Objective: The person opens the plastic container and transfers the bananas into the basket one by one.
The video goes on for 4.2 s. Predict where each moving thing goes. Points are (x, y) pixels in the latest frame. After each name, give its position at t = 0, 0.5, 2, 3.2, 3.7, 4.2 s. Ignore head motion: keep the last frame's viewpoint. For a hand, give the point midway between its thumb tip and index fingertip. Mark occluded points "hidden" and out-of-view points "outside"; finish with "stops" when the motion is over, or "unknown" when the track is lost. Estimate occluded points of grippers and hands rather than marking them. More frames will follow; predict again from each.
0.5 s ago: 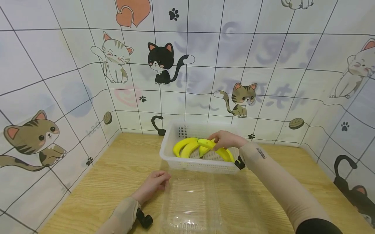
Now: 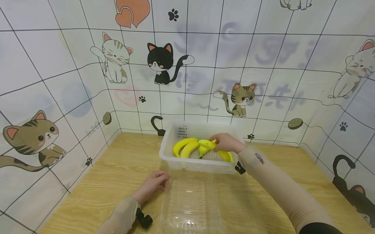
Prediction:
yellow banana: (207, 144) (206, 150) (207, 158) (211, 161) stops
right hand: (213, 146) (212, 151) (208, 158) (215, 148) (222, 140) (234, 137)

